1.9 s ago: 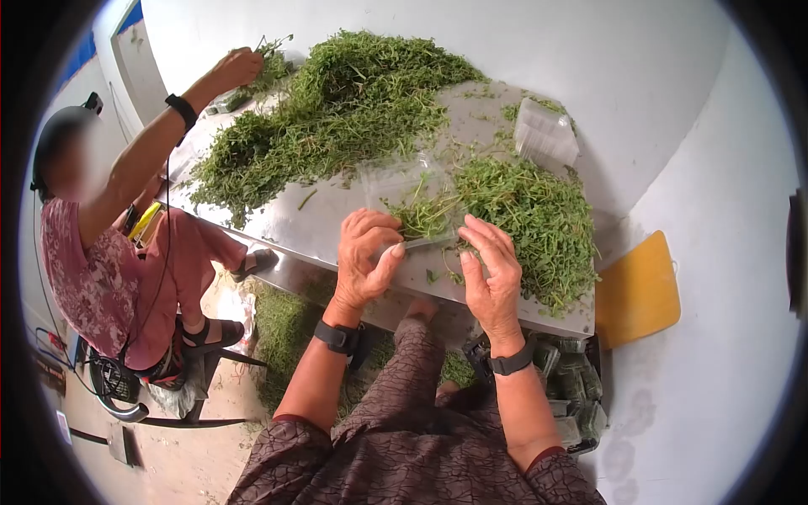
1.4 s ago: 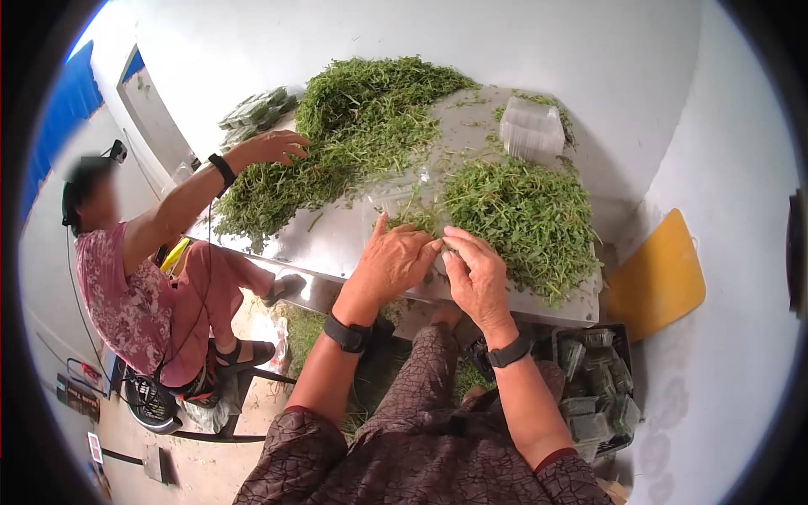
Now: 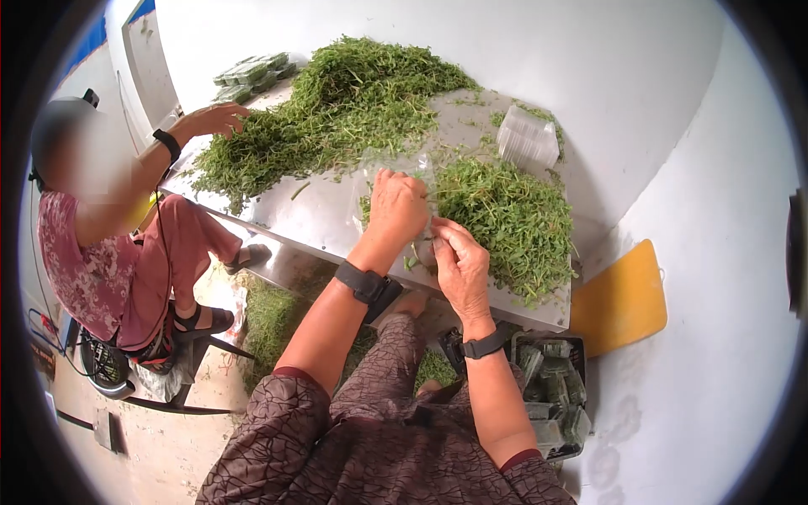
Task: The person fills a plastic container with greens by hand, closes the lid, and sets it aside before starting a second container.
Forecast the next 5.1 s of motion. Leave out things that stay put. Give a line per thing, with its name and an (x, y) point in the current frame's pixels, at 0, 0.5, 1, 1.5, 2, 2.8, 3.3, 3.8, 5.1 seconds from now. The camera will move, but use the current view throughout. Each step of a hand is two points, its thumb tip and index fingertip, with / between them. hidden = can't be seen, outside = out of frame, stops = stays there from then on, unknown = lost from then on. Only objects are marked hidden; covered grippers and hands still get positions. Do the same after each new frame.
thin green stem: hidden (392, 179) (427, 299) (444, 354) (417, 319) hidden hidden hidden hidden
small green sprig: hidden hidden hidden hidden hidden hidden hidden (465, 181) (416, 305)
left hand: (420, 202)/(419, 190) (392, 198)/(405, 200) (407, 320)/(407, 334) (410, 376)/(414, 384) (406, 306)/(414, 319) (355, 210)/(366, 199) (367, 224)/(373, 199) (370, 236)/(371, 207) (403, 324)/(410, 316)
right hand: (440, 240)/(434, 227) (447, 235)/(443, 223) (426, 322)/(412, 304) (480, 335)/(467, 329) (437, 311)/(425, 302) (452, 276)/(444, 277) (453, 204)/(451, 180) (467, 181)/(464, 173) (412, 302)/(395, 305)

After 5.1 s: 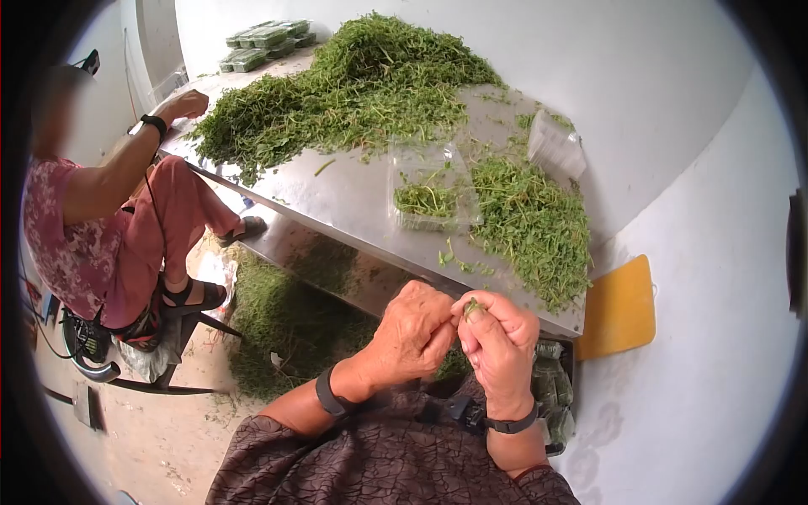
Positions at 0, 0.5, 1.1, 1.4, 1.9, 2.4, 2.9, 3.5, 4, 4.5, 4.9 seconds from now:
small green sprig: (470, 307) (492, 257) hidden hidden hidden hidden hidden hidden hidden hidden hidden
left hand: (449, 324)/(457, 317) (438, 177)/(439, 155) (387, 181)/(390, 161) (394, 187)/(396, 166) (403, 198)/(416, 184) (401, 197)/(416, 179) (400, 197)/(414, 178) (371, 173)/(394, 186) (370, 168)/(394, 188) (344, 175)/(376, 181) (368, 178)/(388, 181)
right hand: (472, 306)/(452, 307) (495, 253)/(484, 239) (464, 175)/(456, 156) (445, 177)/(436, 167) (456, 184)/(453, 185) (467, 187)/(460, 174) (470, 229)/(471, 204) (473, 233)/(485, 204) (476, 234)/(485, 206) (462, 238)/(479, 202) (465, 237)/(483, 206)

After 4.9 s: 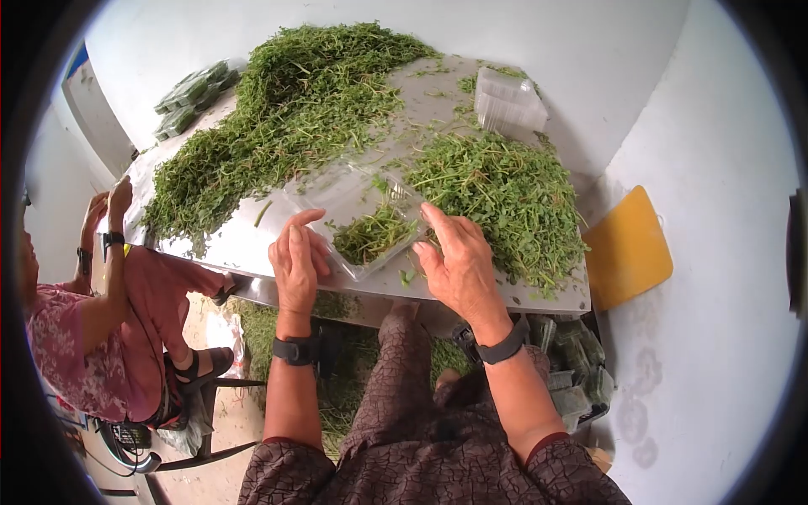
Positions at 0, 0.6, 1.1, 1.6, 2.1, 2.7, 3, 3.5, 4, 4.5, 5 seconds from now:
thin green stem: hidden hidden hidden hidden hidden hidden hidden (492, 174) (563, 141) hidden hidden
left hand: (290, 223)/(320, 212) (322, 223)/(332, 225) (322, 223)/(331, 235) (322, 221)/(332, 233) (322, 223)/(331, 234) (317, 221)/(328, 215) (318, 222)/(327, 228) (318, 221)/(327, 229) (321, 223)/(328, 231) (315, 220)/(327, 217) (309, 239)/(313, 222)
right hand: (421, 247)/(429, 205) (449, 240)/(461, 207) (541, 240)/(544, 236) (524, 259)/(528, 249) (443, 203)/(448, 183) (465, 263)/(463, 257) (478, 241)/(476, 229) (500, 170)/(499, 161) (541, 155)/(530, 146) (463, 241)/(453, 239) (454, 254)/(448, 254)

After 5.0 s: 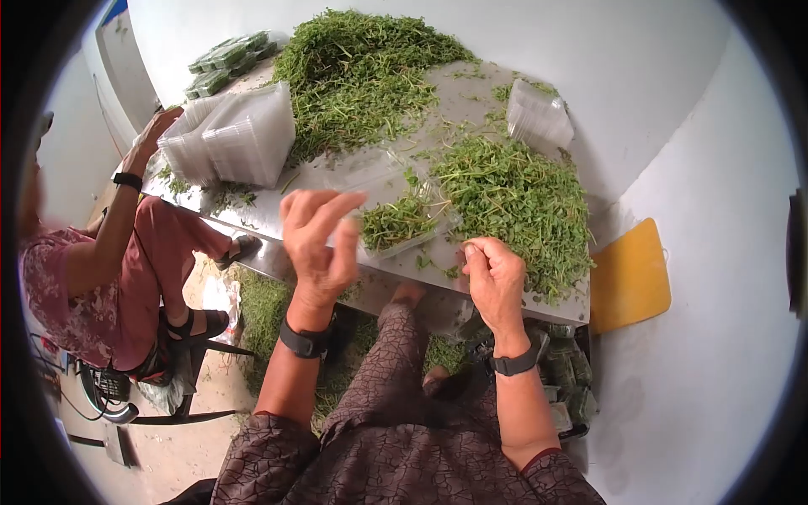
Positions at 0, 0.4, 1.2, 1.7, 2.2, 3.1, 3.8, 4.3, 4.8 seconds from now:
clear plastic clamshell container: (391, 206) (399, 197) (401, 200) (419, 207) (397, 202) (389, 190) stops
small bunch of leafy greens: hidden hidden hidden hidden hidden (490, 184) (471, 107) (396, 191) hidden
left hand: (340, 208)/(346, 193) (445, 251)/(449, 191) (454, 232)/(443, 201) (411, 182)/(407, 159) (386, 251)/(388, 230) (326, 188)/(337, 185) (328, 191)/(337, 194) stops
right hand: (471, 247)/(464, 247) (468, 250)/(467, 246) (465, 253)/(463, 247) (467, 254)/(464, 249) (463, 255)/(462, 249) (496, 199)/(493, 182) (489, 139)/(491, 132) (464, 192)/(461, 186) (390, 225)/(384, 200)

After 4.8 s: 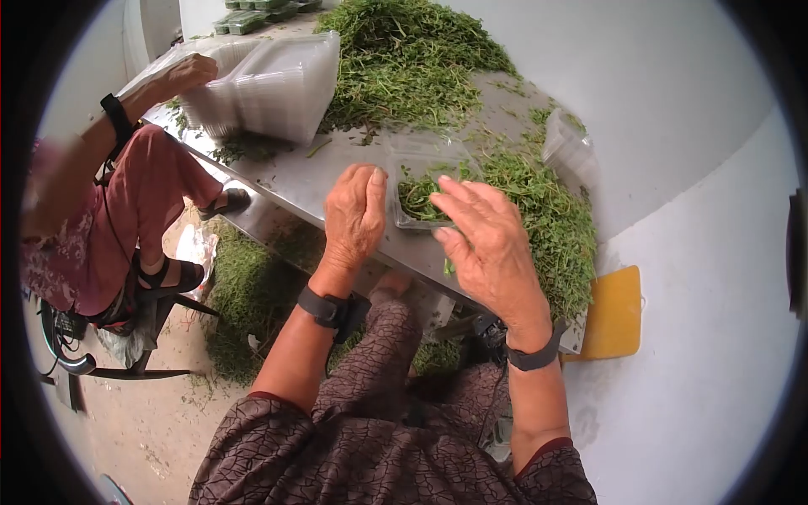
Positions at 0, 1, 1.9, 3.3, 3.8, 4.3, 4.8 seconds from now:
small bunch of leafy greens: hidden (515, 186) (494, 174) (453, 198) hidden hidden hidden
small bunch of leafy greens: hidden hidden hidden hidden (523, 198) (552, 146) (453, 195)
right hand: (446, 227)/(447, 201) (535, 195)/(530, 184) (524, 165)/(515, 156) (553, 193)/(553, 192) (523, 208)/(531, 201) (561, 163)/(559, 156) (499, 211)/(502, 211)

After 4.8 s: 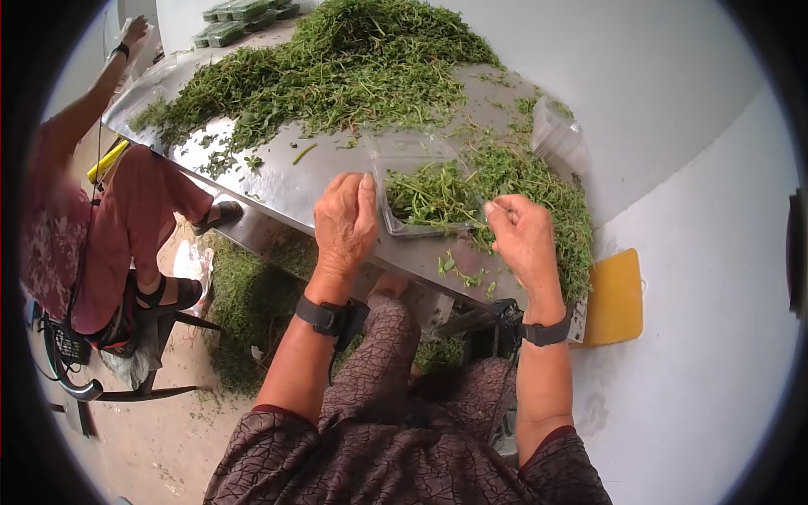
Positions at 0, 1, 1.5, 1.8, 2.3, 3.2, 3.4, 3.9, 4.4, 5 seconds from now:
clear plastic clamshell container: (425, 186) (434, 206) (442, 213) (449, 210) (448, 214) (432, 213) stops
long leafy sprig: hidden hidden hidden hidden hidden (486, 308) (476, 307) (449, 314) (469, 345) (466, 348)
left hand: (366, 178)/(366, 187) (352, 196)/(369, 178) (444, 243)/(439, 224) (442, 226)/(447, 204) (452, 210)/(459, 199) (475, 343)/(476, 339) (482, 348)/(479, 350) (450, 345)/(455, 360) (466, 377)/(463, 389) (434, 385)/(439, 377)
right hand: (489, 205)/(493, 205) (492, 247)/(476, 258) (486, 253)/(470, 259) (487, 254)/(470, 259) (485, 254)/(468, 259) (477, 377)/(481, 331) (479, 366)/(491, 350) (496, 404)/(491, 403) (474, 374)/(479, 359) (468, 382)/(464, 363)

